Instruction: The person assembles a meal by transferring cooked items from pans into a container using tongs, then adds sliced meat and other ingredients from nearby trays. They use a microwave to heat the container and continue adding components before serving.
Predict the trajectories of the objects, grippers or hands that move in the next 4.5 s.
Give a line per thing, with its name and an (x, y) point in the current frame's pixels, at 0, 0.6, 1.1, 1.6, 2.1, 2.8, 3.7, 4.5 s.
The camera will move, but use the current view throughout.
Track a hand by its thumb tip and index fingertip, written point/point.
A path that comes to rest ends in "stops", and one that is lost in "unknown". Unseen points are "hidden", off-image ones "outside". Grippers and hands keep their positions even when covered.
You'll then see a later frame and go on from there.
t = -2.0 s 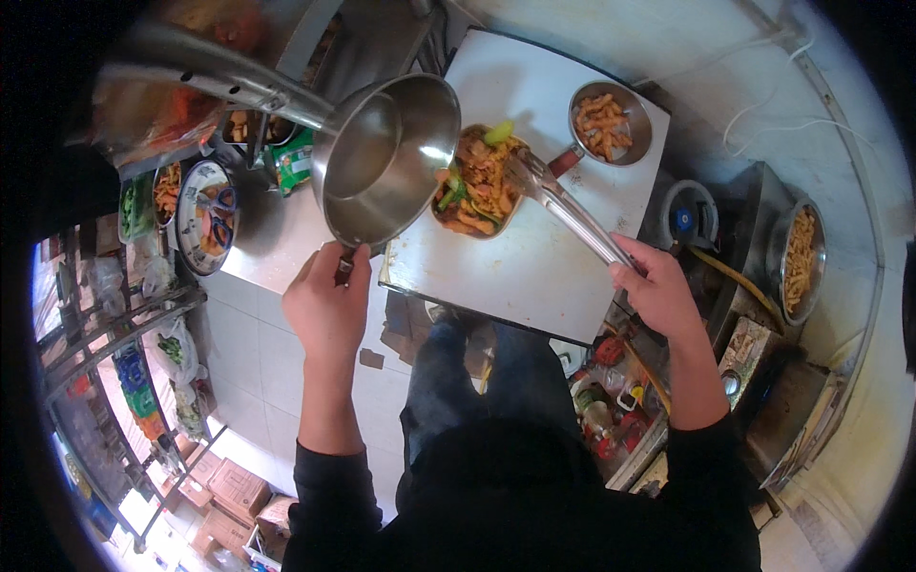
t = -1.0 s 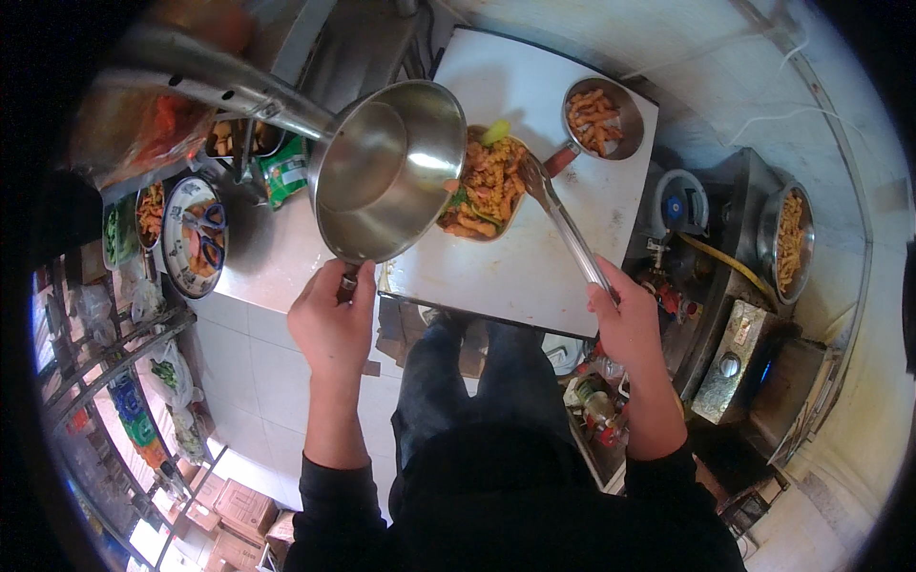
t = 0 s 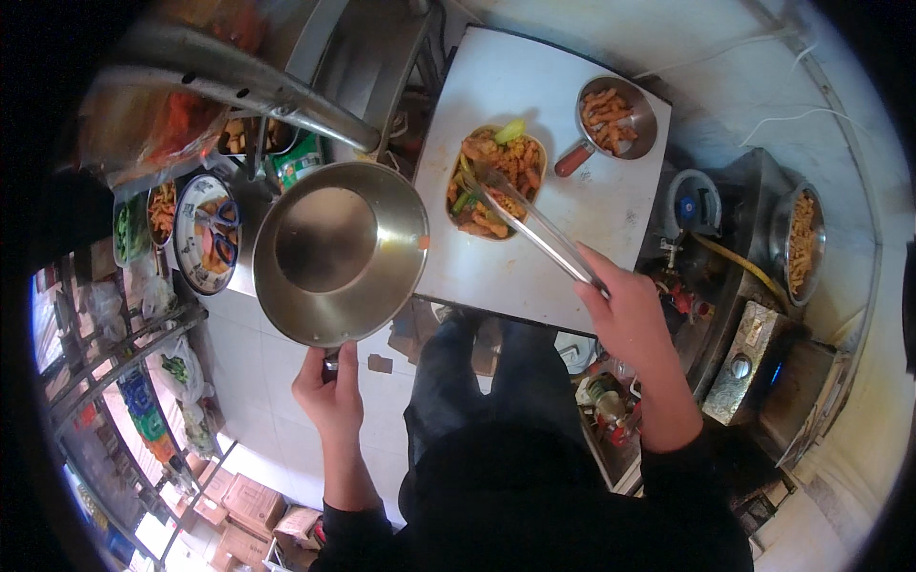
empty steel saucepan with wooden handle: (341, 253) (312, 277) (301, 291) (395, 312) (562, 267) (503, 281) stops
metal tongs: (537, 232) (544, 247) (550, 243) (600, 261) (615, 265) (129, 61) (130, 90) (141, 116)
left hand: (346, 340)/(342, 342) (343, 355)/(341, 353) (341, 364)/(340, 362) (399, 382)/(395, 377) (543, 318)/(520, 288) (64, 293)/(57, 271) unknown
right hand: (584, 295)/(584, 253) (620, 296)/(605, 256) (615, 299)/(603, 258) (653, 317)/(650, 274) (687, 340)/(666, 300) (130, 108)/(153, 32) (133, 170)/(159, 82) (149, 207)/(178, 125)

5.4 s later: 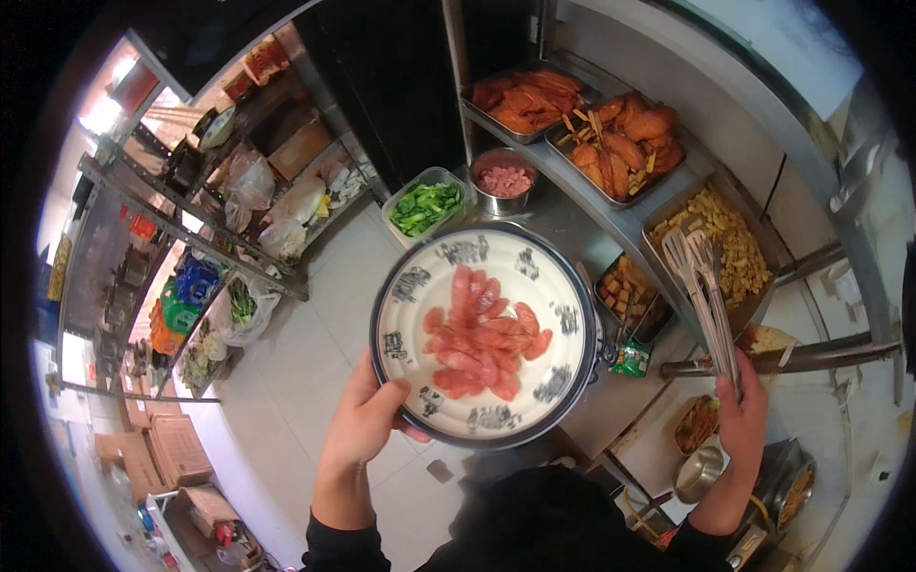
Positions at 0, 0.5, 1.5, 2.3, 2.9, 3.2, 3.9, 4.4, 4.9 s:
metal tongs: (710, 307) (709, 303) (717, 412) (713, 289) (702, 299) (702, 296) (721, 310) (759, 352) (732, 519)
patterned bowl of sliced sausage: (484, 335) (494, 352) (594, 430) (607, 421) stops
left hand: (416, 380)/(413, 338) (405, 408)/(408, 355) (546, 452)/(544, 432) (497, 409)/(498, 407) (497, 399)/(497, 396) (495, 399)/(496, 396) (549, 339)/(545, 317) (666, 273)/(669, 262) (678, 345)/(672, 338)
right hand: (722, 376)/(732, 348) (719, 372)/(730, 347) (721, 483)/(737, 449) (730, 325)/(720, 340) (719, 323)/(705, 341) (719, 331)/(705, 338) (727, 351)/(724, 346) (755, 418)/(760, 396) (726, 567)/(710, 547)

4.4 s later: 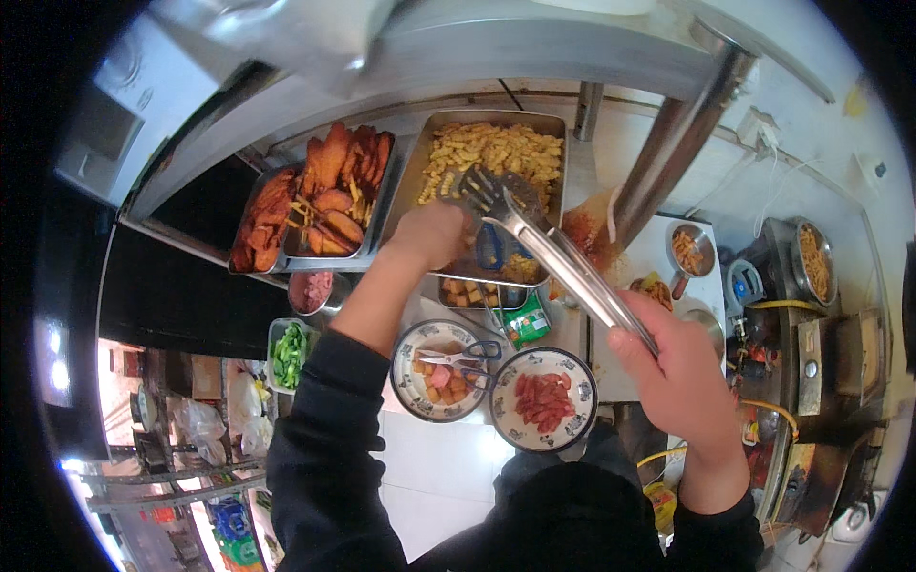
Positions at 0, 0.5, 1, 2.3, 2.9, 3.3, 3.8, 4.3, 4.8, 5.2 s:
metal tongs: (561, 262) (745, 385) (746, 362) (738, 282) (737, 303) (736, 304) (736, 307) (738, 295) (719, 297) (666, 353)
fried meat strip: hidden hidden hidden hidden (681, 242) (679, 246) (683, 241) (617, 334) (630, 335) hidden
pinch of crinkle-cut fries: hidden (459, 341) (637, 310) hidden hidden hidden hidden hidden hidden hidden
left hand: (459, 250)/(458, 236) (477, 332)/(478, 322) (638, 323)/(632, 310) (668, 295)/(669, 287) (673, 238)/(678, 234) (678, 244)/(682, 237) (679, 237)/(678, 231) (615, 329)/(611, 323) (627, 346)/(628, 336) (639, 422)/(636, 409)
right hand: (617, 335)/(614, 296) (772, 440)/(743, 426) (775, 397)/(757, 396) (755, 314)/(752, 307) (754, 333)/(750, 326) (754, 334)/(750, 330) (753, 340)/(750, 334) (760, 330)/(755, 321) (748, 331)/(743, 321) (705, 366)/(696, 348)

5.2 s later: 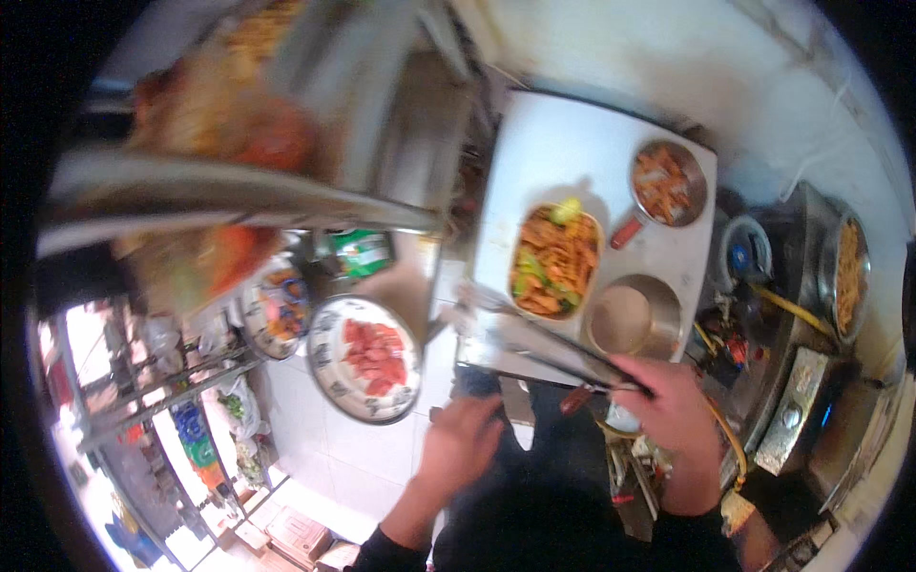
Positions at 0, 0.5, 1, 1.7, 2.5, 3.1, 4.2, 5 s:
silver foil bag: hidden hidden hidden (77, 388) (299, 429) (743, 290) (656, 255) (687, 251)
left hand: (494, 422)/(490, 405) (401, 477)/(389, 462) unknown
right hand: (610, 389)/(608, 350) (346, 209)/(362, 181) (360, 202)/(369, 191) (308, 209)/(316, 193) (325, 456)/(294, 426) (704, 367)/(695, 318) (685, 309)/(682, 272) (708, 308)/(706, 271)

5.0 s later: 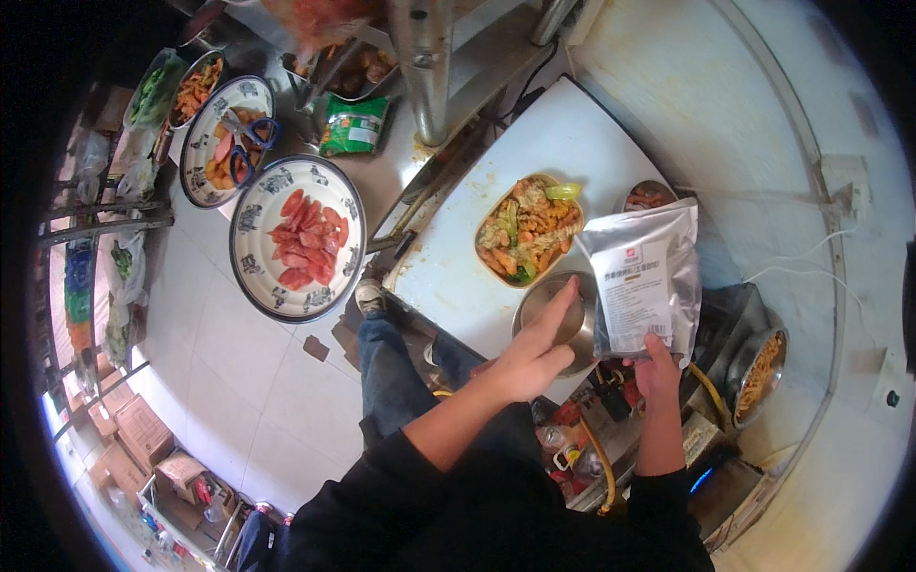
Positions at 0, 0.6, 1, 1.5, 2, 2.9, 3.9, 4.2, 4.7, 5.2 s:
silver foil bag: (644, 282) (608, 281) (643, 285) (625, 310) (644, 285) (619, 274) (563, 76) hidden hidden hidden
left hand: (563, 354)/(570, 279) (550, 351)/(555, 274) (581, 343)/(590, 271) (564, 362)/(582, 296) (575, 330)/(592, 259) (558, 310)/(569, 240) unknown
right hand: (642, 337)/(650, 307) (627, 334)/(635, 300) (650, 338)/(658, 309) (629, 363)/(637, 334) (634, 342)/(640, 315) (606, 334)/(618, 309) (300, 394)/(319, 243) unknown

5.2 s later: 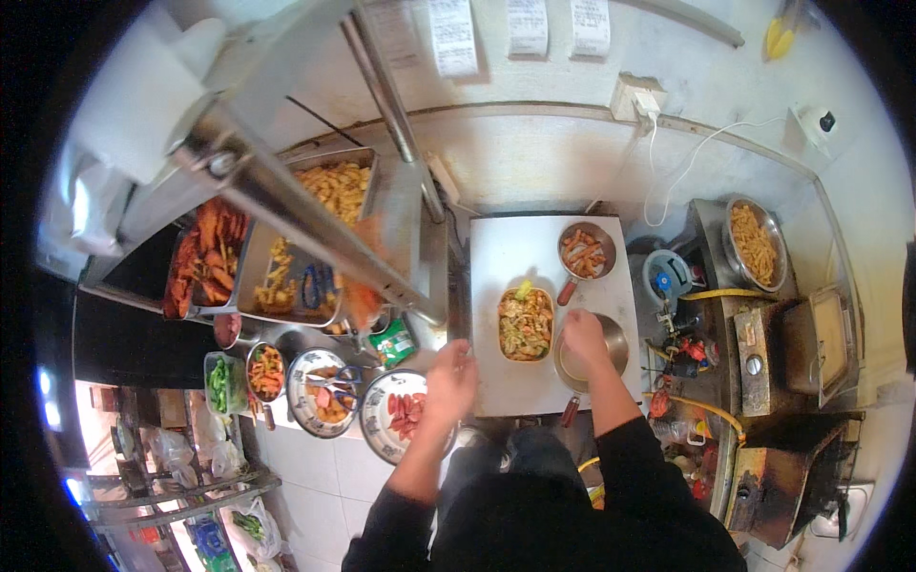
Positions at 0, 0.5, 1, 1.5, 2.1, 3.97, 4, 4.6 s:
paper takeout container of food: (525, 323) (524, 327) (432, 435) (108, 403) (69, 215) hidden hidden hidden
left hand: (459, 361)/(453, 344) (498, 345)/(498, 344) (401, 484)/(399, 470) (159, 483)/(107, 464) unknown
right hand: (566, 320)/(563, 321) (555, 314)/(554, 319) (478, 403)/(435, 401) (124, 384)/(106, 376) (106, 253)/(114, 265) (364, 454)/(360, 446) (366, 460)/(362, 454) (359, 411)/(362, 397)

